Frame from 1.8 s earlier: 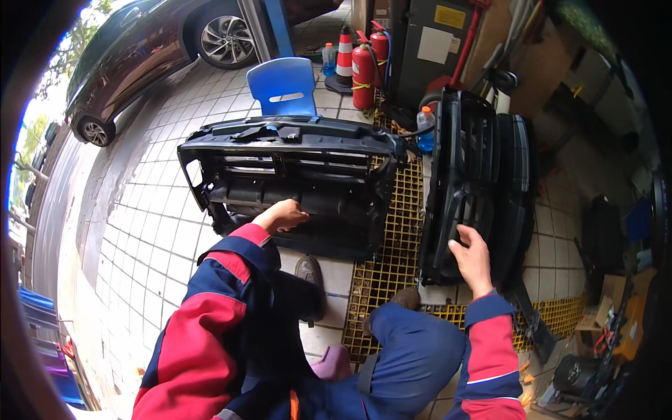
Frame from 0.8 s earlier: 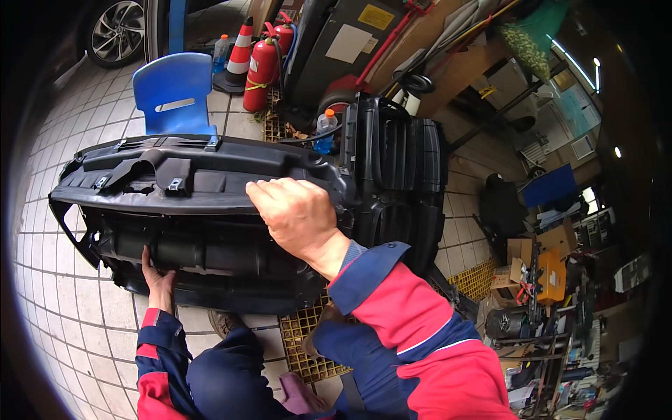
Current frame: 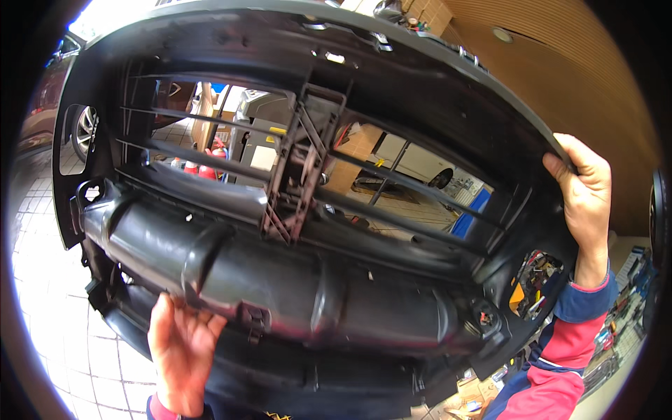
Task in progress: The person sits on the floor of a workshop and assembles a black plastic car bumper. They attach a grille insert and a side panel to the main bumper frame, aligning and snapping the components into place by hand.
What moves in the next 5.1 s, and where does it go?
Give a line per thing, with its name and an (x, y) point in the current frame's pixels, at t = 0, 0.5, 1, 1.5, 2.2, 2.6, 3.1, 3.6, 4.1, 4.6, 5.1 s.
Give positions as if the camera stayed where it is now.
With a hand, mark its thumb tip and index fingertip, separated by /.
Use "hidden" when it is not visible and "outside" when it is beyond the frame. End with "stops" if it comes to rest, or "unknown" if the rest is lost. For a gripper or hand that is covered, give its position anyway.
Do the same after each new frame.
black plastic grille shutter frame: (289, 241) (272, 250) (279, 223) (273, 210) (272, 212) (256, 222) (242, 244) (254, 236) (248, 258) (249, 247) (245, 248)
left hand: (154, 298)/(187, 279) (205, 332)/(192, 306) (270, 177)/(236, 158) (271, 185)/(233, 180) (262, 194)/(227, 188) (234, 233)/(217, 210) (248, 189)/(250, 169) (252, 186)/(250, 177) (198, 208)/(193, 203) (250, 189)/(251, 176) (253, 197)/(245, 191)
right hand: (542, 158)/(535, 139) (486, 170)/(461, 149) (459, 111)/(440, 92) (497, 137)/(471, 106) (489, 135)/(461, 107) (470, 132)/(447, 112) (459, 133)/(437, 114) (460, 136)/(435, 117) (453, 139)/(432, 122) (451, 137)/(427, 120) (451, 141)/(432, 125)

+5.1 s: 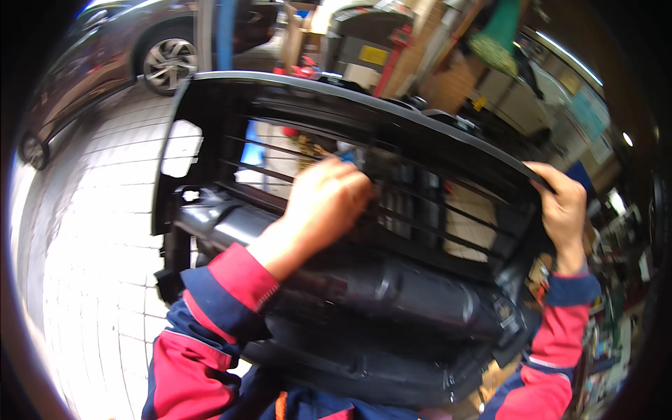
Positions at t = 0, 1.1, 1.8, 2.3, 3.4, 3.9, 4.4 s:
black plastic grille shutter frame: (352, 252) (255, 151) (232, 200) (243, 212) (253, 214) stops
black plastic grille shutter frame: (404, 199) (404, 199) (404, 199) (404, 199) (416, 170) (414, 165) (417, 188)
left hand: (364, 198)/(358, 194) (154, 232)/(159, 228) (177, 280)/(178, 280) (189, 293)/(196, 292) (284, 227)/(285, 232) (286, 249)/(280, 244) (311, 244)/(305, 238)
right hand: (544, 185)/(530, 166) (378, 66)/(372, 57) (299, 141)/(292, 136) (301, 163)/(294, 154) (388, 192)/(383, 197) (381, 189)/(377, 192) (442, 209)/(434, 213)

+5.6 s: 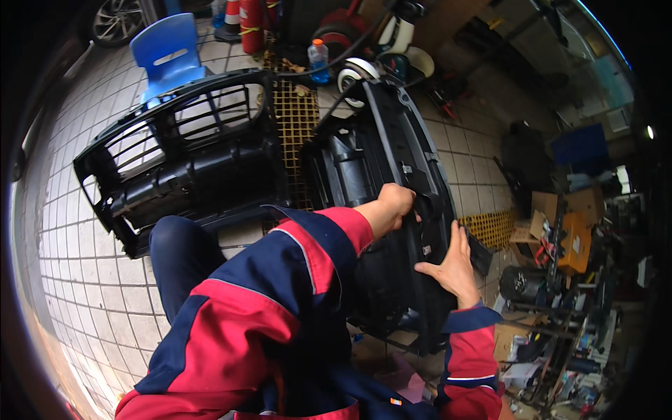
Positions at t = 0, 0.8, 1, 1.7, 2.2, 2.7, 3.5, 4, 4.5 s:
left hand: (414, 194)/(419, 202) (413, 234)/(407, 217) (410, 231)/(404, 217) (404, 230)/(401, 216) (330, 221)/(325, 209) (250, 251)/(242, 239) (217, 341)/(229, 335) (358, 222)/(352, 225) (400, 240)/(391, 231)
right hand: (419, 268)/(459, 223) (456, 237)/(467, 223) (457, 235)/(467, 223) (458, 232)/(466, 222) (459, 221)/(465, 214) (457, 217)/(464, 210) (457, 220)/(465, 213) (454, 216)/(460, 220) (464, 224)/(463, 231)

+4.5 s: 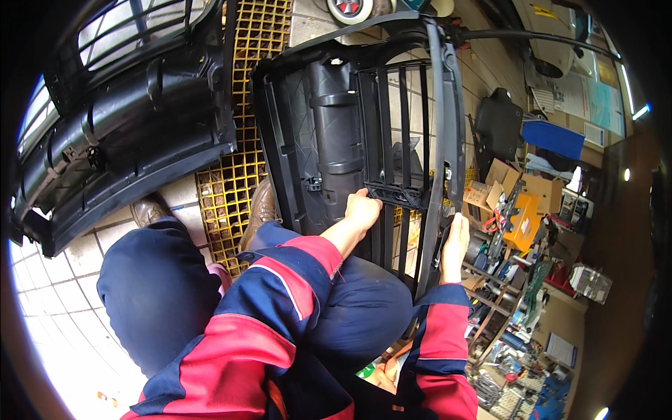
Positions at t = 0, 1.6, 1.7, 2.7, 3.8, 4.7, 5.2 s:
black plastic grille shutter frame: (105, 115) (105, 115) (105, 115) (105, 115) (105, 115) (105, 115) (90, 102)
black plastic grille shutter frame: (359, 184) (360, 185) (360, 185) (368, 162) (367, 83) outside outside
left hand: (374, 205)/(361, 188) (376, 204)/(374, 190) (374, 204)/(373, 190) (383, 201)/(380, 175) (222, 280)/(210, 242) (74, 115)/(83, 111) (79, 94)/(90, 92)
right hand: (457, 215)/(450, 216) (459, 214)/(451, 216) (459, 214)/(451, 216) (465, 201)/(455, 213) (472, 81)/(467, 82) (318, 24)/outside unknown

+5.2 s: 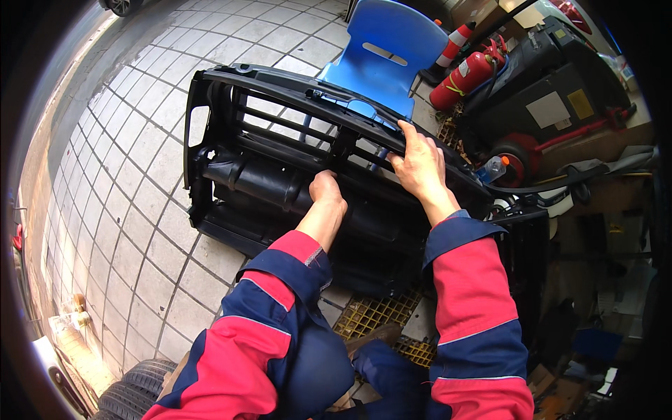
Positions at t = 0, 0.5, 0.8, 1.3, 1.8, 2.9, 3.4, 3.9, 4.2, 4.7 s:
left hand: (332, 171)/(334, 174) (328, 175)/(330, 175) (333, 173)/(335, 174) (328, 177)/(328, 174) (333, 174)/(335, 175) (326, 187)/(329, 180) (350, 177)/(328, 164) stops
right hand: (395, 155)/(402, 124) (408, 153)/(402, 129) (409, 154)/(402, 130) (411, 158)/(406, 135) (410, 165)/(406, 142) (418, 177)/(409, 147) (417, 176)/(408, 145) stops

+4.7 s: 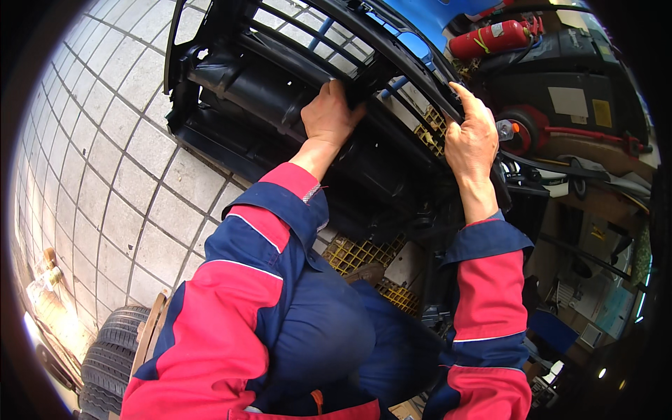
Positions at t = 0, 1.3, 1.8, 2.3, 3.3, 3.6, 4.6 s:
black plastic grille shutter frame: (331, 115) (335, 109) (352, 106) hidden hidden hidden hidden
left hand: (363, 107)/(340, 90) (303, 120)/(288, 120) (283, 124)/(296, 121) (629, 338)/(629, 287) unknown
right hand: (454, 120)/(453, 85) (452, 120)/(451, 85) (488, 151)/(491, 106) unknown

